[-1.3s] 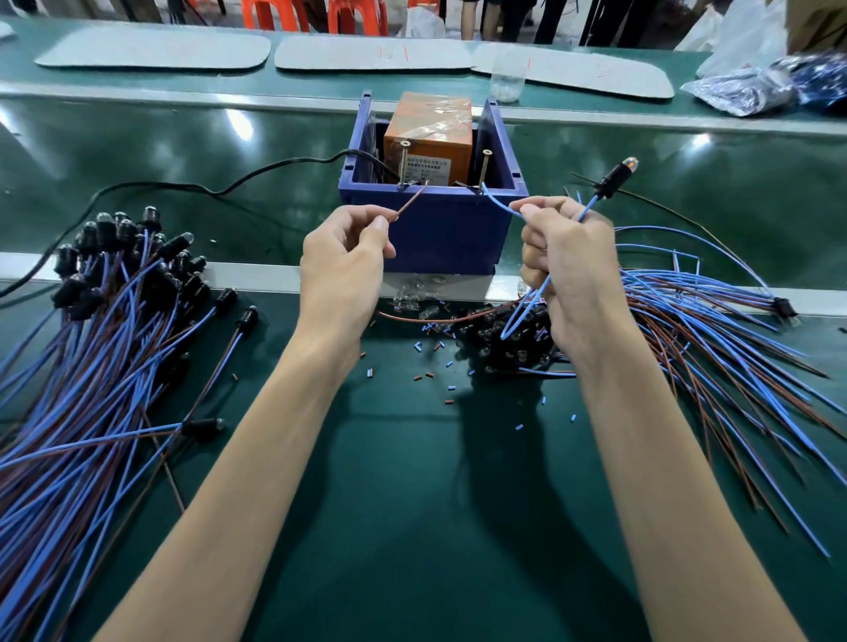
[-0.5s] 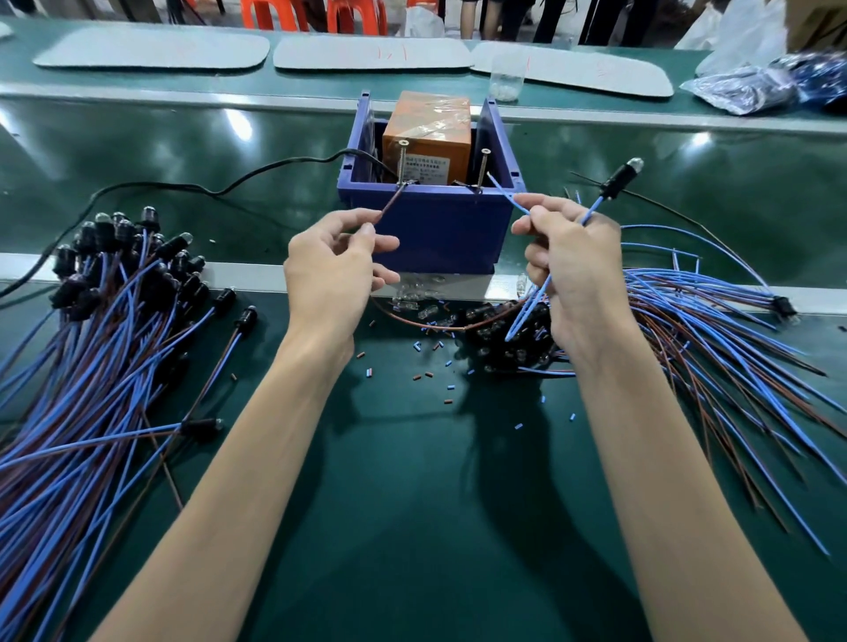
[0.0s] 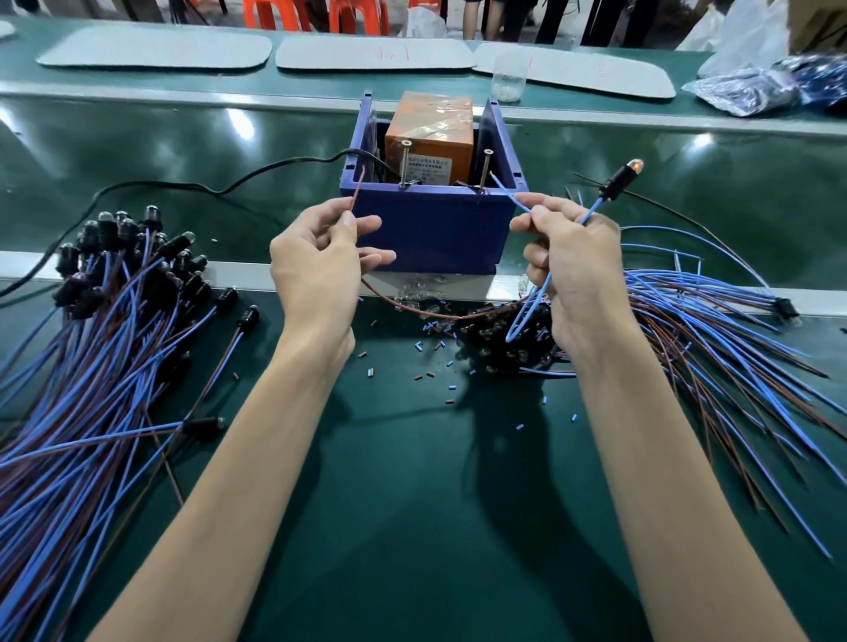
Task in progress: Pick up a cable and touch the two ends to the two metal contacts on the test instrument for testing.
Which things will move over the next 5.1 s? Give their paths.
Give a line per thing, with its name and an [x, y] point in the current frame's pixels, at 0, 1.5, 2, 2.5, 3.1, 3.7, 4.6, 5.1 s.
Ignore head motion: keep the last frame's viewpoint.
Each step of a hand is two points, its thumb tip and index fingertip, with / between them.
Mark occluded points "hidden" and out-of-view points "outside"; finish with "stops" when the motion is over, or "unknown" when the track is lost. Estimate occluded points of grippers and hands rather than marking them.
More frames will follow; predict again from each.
blue and brown cable with bulb: [523, 312] [495, 334] [557, 186] [745, 145] [630, 303] hidden hidden hidden
blue and brown cable with bulb: [200, 400] [200, 400] [200, 400] [200, 400] [205, 393] [244, 264] [424, 256] [521, 375]
left hand: [340, 217]/[354, 200] [410, 229]/[435, 222] [328, 216]/[382, 187] [279, 271]/[284, 278] [254, 342]/[244, 332] [383, 194]/[385, 167] [263, 236]/[280, 212] [439, 231]/[429, 281]
right hand: [534, 214]/[514, 200] [517, 196]/[476, 212] [717, 114]/[644, 141] [649, 195]/[601, 183] [559, 295]/[533, 288] [476, 222]/[462, 227] [542, 114]/[502, 266] [541, 168]/[519, 208]

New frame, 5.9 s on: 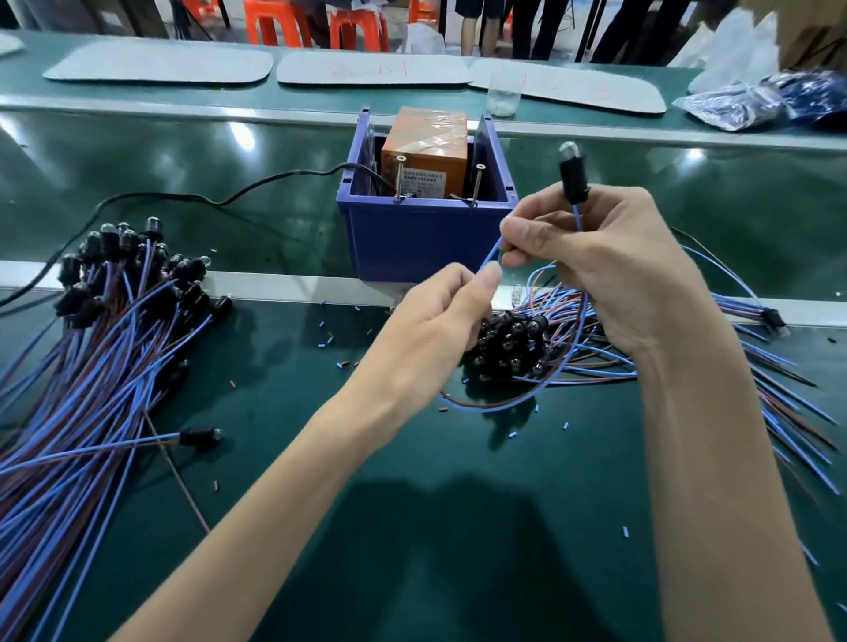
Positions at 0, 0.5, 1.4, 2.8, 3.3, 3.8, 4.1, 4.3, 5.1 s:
blue and brown cable with bulb: [510, 402] [493, 396] [460, 391] [468, 387] [441, 384] [418, 360] [422, 350] [428, 344] [448, 375]
left hand: [498, 267]/[471, 316] [470, 259]/[474, 304] [446, 254]/[442, 306] [441, 261]/[431, 312] [421, 254]/[407, 308] [355, 184]/[371, 245] [355, 207]/[395, 234] [370, 207]/[415, 215] [409, 193]/[402, 196]
right hand: [497, 227]/[509, 224] [482, 241]/[484, 231] [471, 242]/[473, 221] [451, 246]/[454, 261] [437, 248]/[437, 268] [438, 233]/[426, 259] [464, 197]/[453, 203] [524, 131]/[473, 150] [397, 244]/[400, 246]

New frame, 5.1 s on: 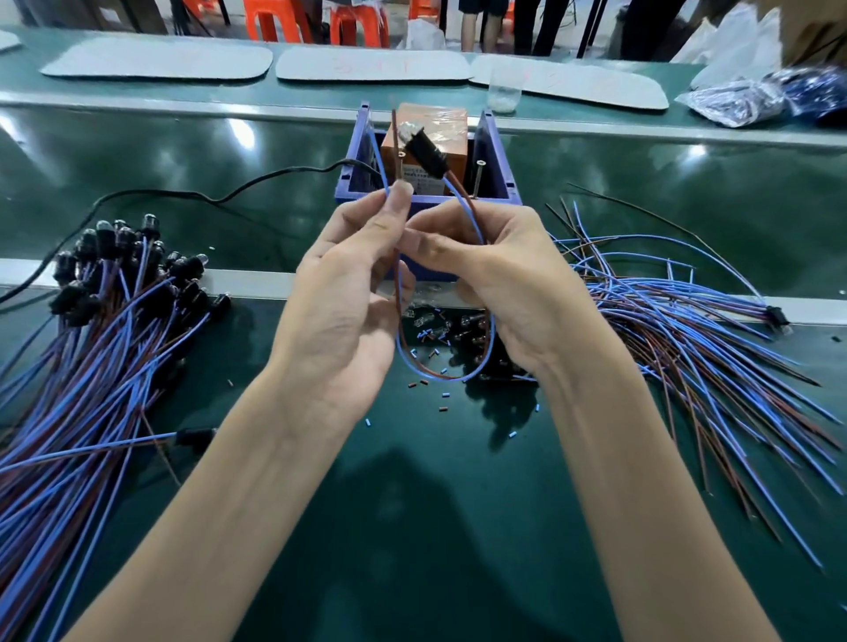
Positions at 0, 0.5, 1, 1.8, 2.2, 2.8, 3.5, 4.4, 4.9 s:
blue and brown cable with bulb: [447, 379] [444, 378] [464, 342] [508, 318] [520, 299] [501, 310] [498, 313] [504, 303] [504, 301]
left hand: [407, 190]/[400, 194] [403, 196]/[401, 199] [355, 238]/[364, 191] [392, 207]/[416, 197] [352, 200]/[367, 183] [359, 212]/[375, 201] [354, 221]/[378, 203] [343, 222]/[373, 210] [340, 226]/[371, 215]
right hand: [395, 243]/[398, 245] [396, 236]/[412, 237] [492, 172]/[512, 180] [474, 223]/[485, 204] [539, 207]/[527, 187] [516, 224]/[505, 206] [513, 226]/[500, 208] [524, 231]/[504, 209] [526, 231]/[502, 210]

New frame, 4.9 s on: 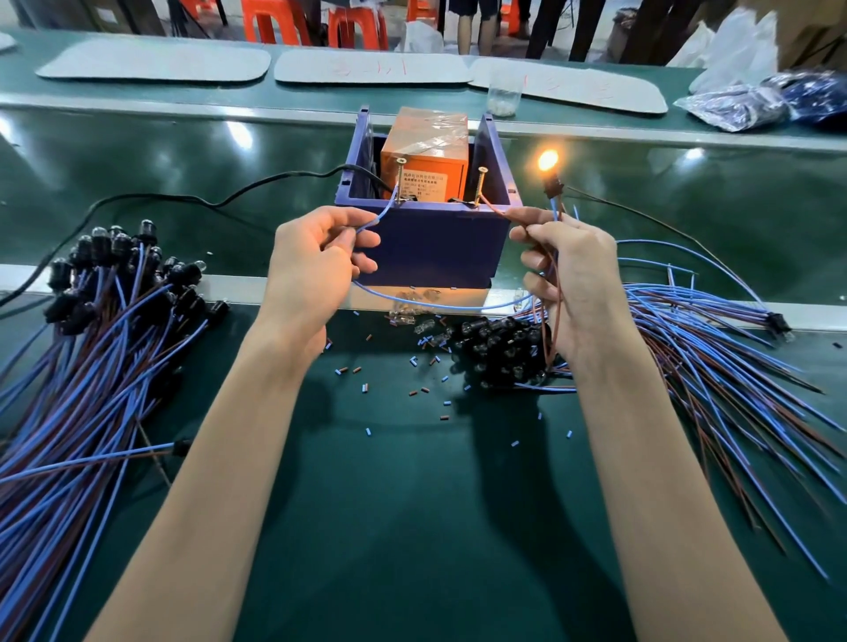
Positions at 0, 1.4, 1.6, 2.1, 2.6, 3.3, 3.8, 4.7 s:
blue and brown cable with bulb: [506, 307] [502, 315] [502, 316] [469, 339] [467, 286] [564, 306] [619, 317] hidden
blue and brown cable with bulb: [79, 458] [79, 458] [79, 458] [79, 458] [79, 458] [79, 458] [79, 458] [124, 454]
left hand: [340, 232]/[371, 220] [350, 233]/[383, 224] [351, 235]/[383, 224] [375, 218]/[403, 223] [311, 154]/[380, 212] [277, 155]/[318, 186] [358, 199]/[378, 233] [216, 458]/[201, 429]
right hand: [527, 236]/[504, 216] [517, 238]/[495, 217] [514, 239]/[492, 219] [512, 206]/[482, 212] [628, 142]/[585, 157] unknown

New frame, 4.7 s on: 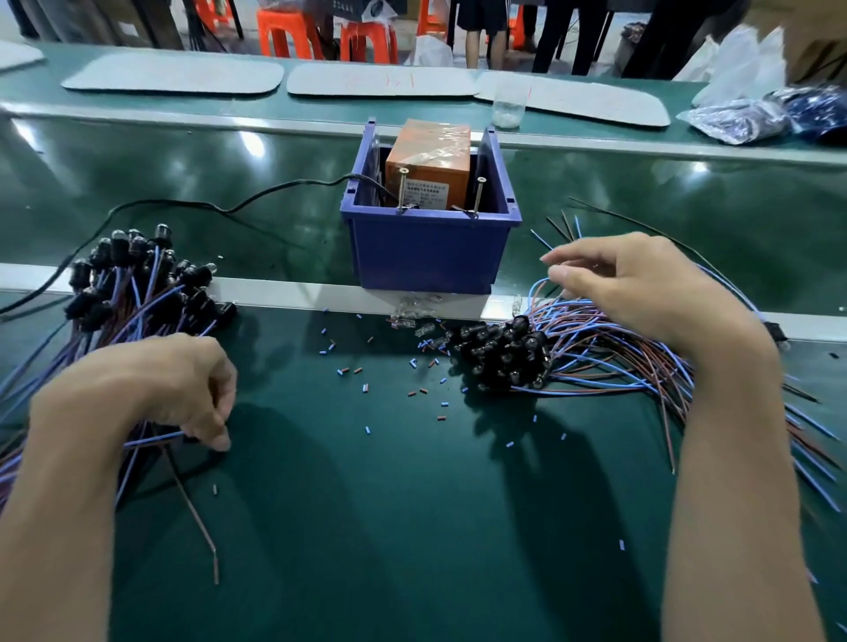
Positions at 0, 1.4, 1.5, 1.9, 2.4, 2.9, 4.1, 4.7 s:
blue and brown cable with bulb: [139, 442] [421, 273] [438, 287] [464, 316] [458, 369] [463, 376] [470, 372] [491, 339]
left hand: [224, 450]/[210, 422] [263, 236]/[284, 217] [267, 217]/[286, 212] [316, 164]/[369, 200] [436, 240]/[416, 293] [450, 261]/[421, 308] [417, 211]/[462, 218] [354, 218]/[374, 210]
right hand: [546, 270]/[531, 265] [538, 181]/[541, 209] [557, 182]/[561, 208] [522, 200]/[507, 223] [501, 208]/[489, 210] [470, 245]/[475, 251] [440, 242]/[439, 251] [535, 221]/[531, 207]

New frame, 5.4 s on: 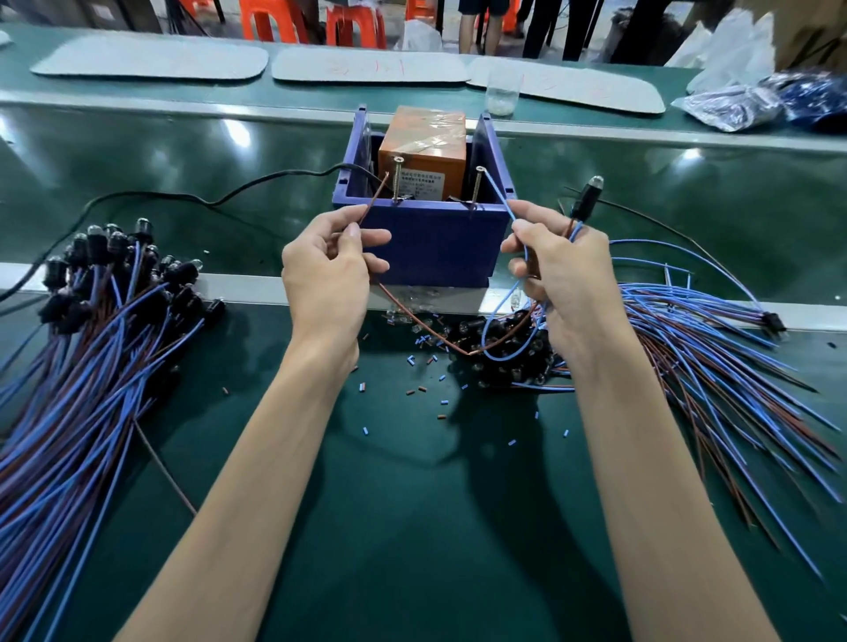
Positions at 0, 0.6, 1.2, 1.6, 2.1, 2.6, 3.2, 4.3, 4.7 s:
blue and brown cable with bulb: [490, 349] [492, 352] [497, 346] [496, 344] [494, 346] [494, 345] [495, 362] [732, 182] [626, 317]
left hand: [346, 228]/[366, 209] [352, 235]/[376, 215] [354, 238]/[380, 216] [351, 234]/[379, 214] [352, 232]/[380, 214] [354, 232]/[383, 215] [378, 228]/[400, 213] [256, 306]/[228, 284] [249, 336]/[221, 313]
right hand: [515, 224]/[502, 203] [510, 227]/[495, 217] [523, 229]/[507, 223] [523, 231]/[521, 227] [520, 231]/[515, 227] [519, 231]/[511, 227] [511, 211]/[485, 211] [615, 201]/[606, 191] [573, 303]/[533, 285]

